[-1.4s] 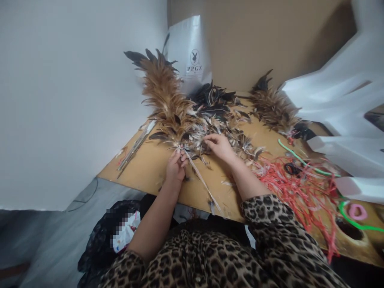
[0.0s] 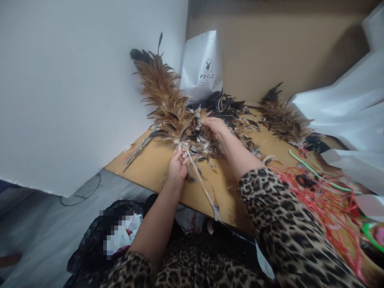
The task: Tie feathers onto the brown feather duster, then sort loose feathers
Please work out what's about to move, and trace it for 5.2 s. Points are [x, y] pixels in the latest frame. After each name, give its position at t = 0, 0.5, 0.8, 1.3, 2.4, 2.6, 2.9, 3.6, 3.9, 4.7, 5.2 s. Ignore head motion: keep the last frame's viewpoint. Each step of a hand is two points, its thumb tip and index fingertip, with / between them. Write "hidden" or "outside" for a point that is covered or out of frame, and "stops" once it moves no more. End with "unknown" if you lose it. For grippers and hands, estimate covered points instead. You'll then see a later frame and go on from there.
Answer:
brown feather duster: [164, 96] [206, 83] [215, 88] [225, 91] [212, 92] [215, 90] [229, 86] [215, 88] [214, 85] [240, 82] [216, 76]
white binding string: [202, 181] [214, 184] [215, 183] [217, 185] [215, 184] [215, 184] [218, 185] [217, 185] [218, 184] [220, 187] [216, 185]
small brown feather tuft: [203, 117] [222, 130] [217, 135] hidden hidden hidden hidden hidden hidden hidden hidden
left hand: [182, 147]/[183, 144] [208, 140]/[206, 140] [212, 143]/[210, 142] [217, 146]/[215, 143] [211, 144]/[208, 143] [212, 145]/[210, 144] [216, 146]/[214, 144] [212, 144]/[209, 146] [212, 145]/[211, 145] [217, 147]/[215, 151] [208, 141]/[206, 147]
right hand: [199, 122]/[203, 124] [222, 132]/[227, 138] [216, 138]/[220, 140] [213, 138]/[217, 141] [218, 143]/[216, 144] [220, 144]/[217, 145] [220, 144]/[220, 145] [230, 129]/[233, 126] [216, 138]/[216, 139] [212, 141]/[214, 142] [208, 149]/[207, 147]

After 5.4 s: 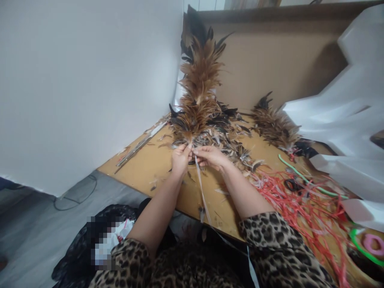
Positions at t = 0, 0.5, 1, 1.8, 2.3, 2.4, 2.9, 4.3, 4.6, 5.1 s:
brown feather duster: [200, 82] [208, 86] [220, 93] [215, 82] [218, 83] [227, 86] [215, 83] [144, 87] stops
white binding string: [200, 186] [214, 193] [212, 199] [210, 197] [209, 196] [209, 197] [210, 195] [188, 181] stops
left hand: [193, 144]/[193, 149] [193, 146]/[193, 147] [191, 148]/[195, 146] [192, 147]/[191, 142] [194, 148]/[192, 146] [193, 150]/[193, 146] [194, 147]/[197, 147] [168, 143]/[168, 145] stops
right hand: [193, 152]/[195, 154] [195, 149]/[198, 150] [194, 149]/[193, 151] [193, 144]/[193, 146] [193, 144]/[193, 147] [193, 144]/[194, 148] [196, 145]/[195, 148] [185, 133]/[186, 133] [193, 133]/[193, 134] [180, 135]/[182, 134]

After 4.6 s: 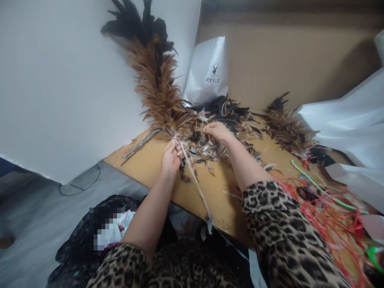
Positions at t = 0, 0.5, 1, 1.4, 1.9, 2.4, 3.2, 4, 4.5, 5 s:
brown feather duster: [155, 78] [156, 77] [159, 78] [168, 73] [221, 86] [225, 91] [229, 92] [224, 91] [213, 89] [227, 87]
white binding string: [196, 181] [196, 180] [196, 180] [199, 181] [214, 186] stops
small brown feather tuft: hidden hidden hidden [219, 109] [233, 128] [218, 132] [216, 136] [213, 136] hidden hidden
left hand: [177, 140]/[176, 141] [176, 139]/[177, 141] [177, 139]/[177, 141] [182, 140]/[182, 140] [211, 140]/[210, 140] [208, 139]/[209, 146] [211, 142]/[212, 149] [214, 145]/[213, 146] [210, 143]/[209, 144] [212, 144]/[213, 143]
right hand: [203, 130]/[203, 131] [189, 131]/[190, 130] unknown

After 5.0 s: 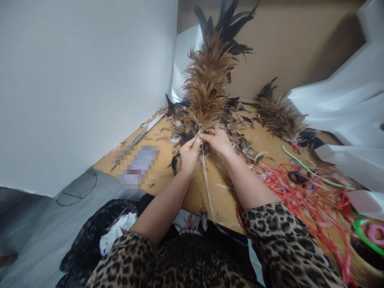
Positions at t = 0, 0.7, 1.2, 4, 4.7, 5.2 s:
brown feather duster: [209, 78] [199, 76] [203, 76] [203, 75] [203, 74] [222, 84]
white binding string: [206, 182] [205, 183] [204, 183] [207, 184] [211, 185] [218, 193]

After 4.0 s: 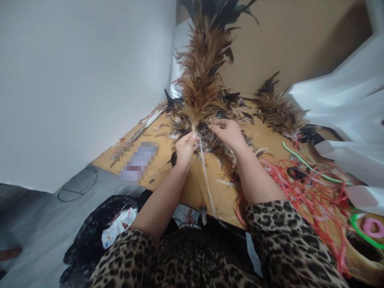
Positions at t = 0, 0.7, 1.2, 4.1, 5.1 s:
brown feather duster: [203, 68] [202, 67] [222, 77] [167, 15] [222, 66]
white binding string: [206, 179] [211, 181] [217, 188] [272, 192] hidden
left hand: [198, 134]/[198, 135] [193, 132]/[195, 131] [194, 136]/[196, 133] [175, 117]/[173, 121] [207, 132]/[207, 138]

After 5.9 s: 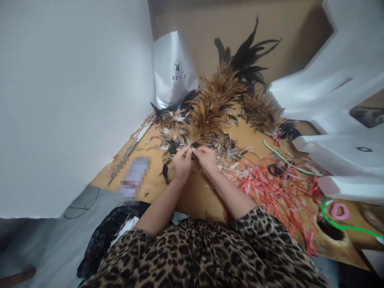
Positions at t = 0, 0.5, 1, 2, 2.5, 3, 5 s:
brown feather duster: [217, 98] [211, 88] [191, 101] [135, 103] [134, 104] [138, 104] [174, 98]
left hand: [191, 151]/[191, 147] [194, 153]/[191, 147] [189, 156]/[190, 155] [164, 152]/[162, 154] [164, 153]/[163, 154] [165, 153]/[164, 155] [172, 156]/[172, 151]
right hand: [191, 149]/[195, 154] [193, 147]/[196, 152] [188, 153]/[189, 158] [185, 131]/[185, 132] [187, 132]/[191, 132] [183, 129]/[186, 131] [173, 154]/[178, 158]

